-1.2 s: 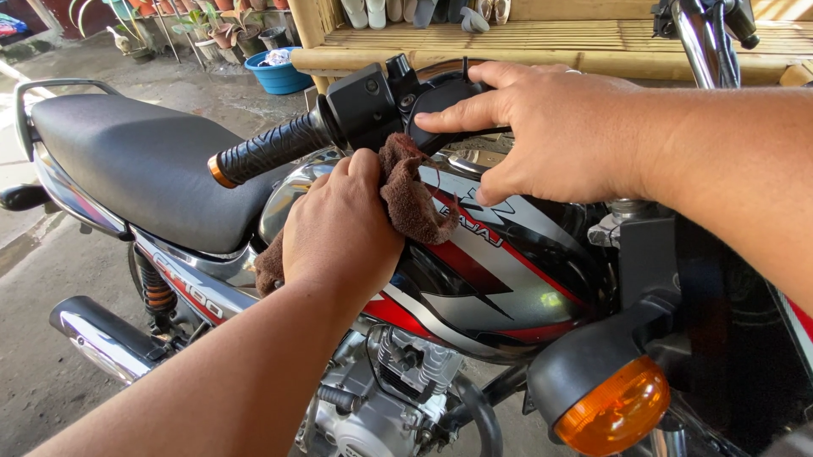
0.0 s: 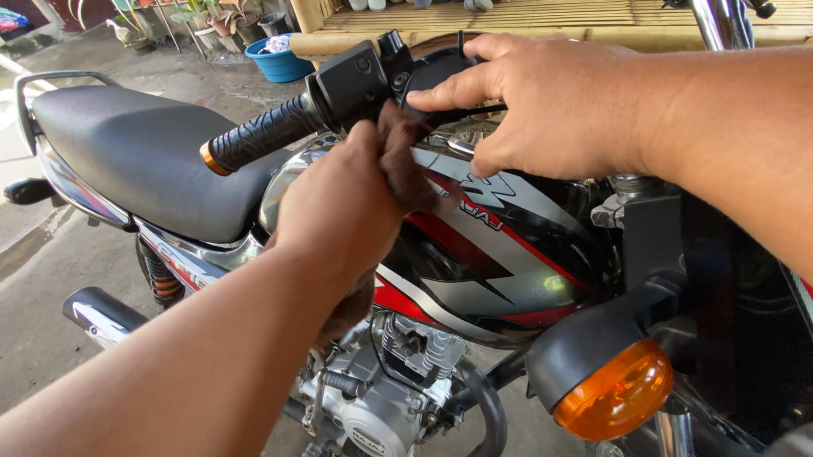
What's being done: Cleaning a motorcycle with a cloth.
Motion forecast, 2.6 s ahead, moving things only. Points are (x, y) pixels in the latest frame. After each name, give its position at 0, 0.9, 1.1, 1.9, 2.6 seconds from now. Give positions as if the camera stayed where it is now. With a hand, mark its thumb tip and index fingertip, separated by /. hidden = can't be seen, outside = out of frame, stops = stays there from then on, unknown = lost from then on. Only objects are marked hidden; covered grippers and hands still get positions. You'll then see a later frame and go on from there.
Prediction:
brown cloth: (404, 171) (384, 189) (340, 279) (362, 264) (242, 32)
left hand: (401, 178)/(368, 163) (401, 179)/(374, 152) (350, 217)/(345, 206) (388, 192)/(374, 161) (245, 40)/(219, 39)

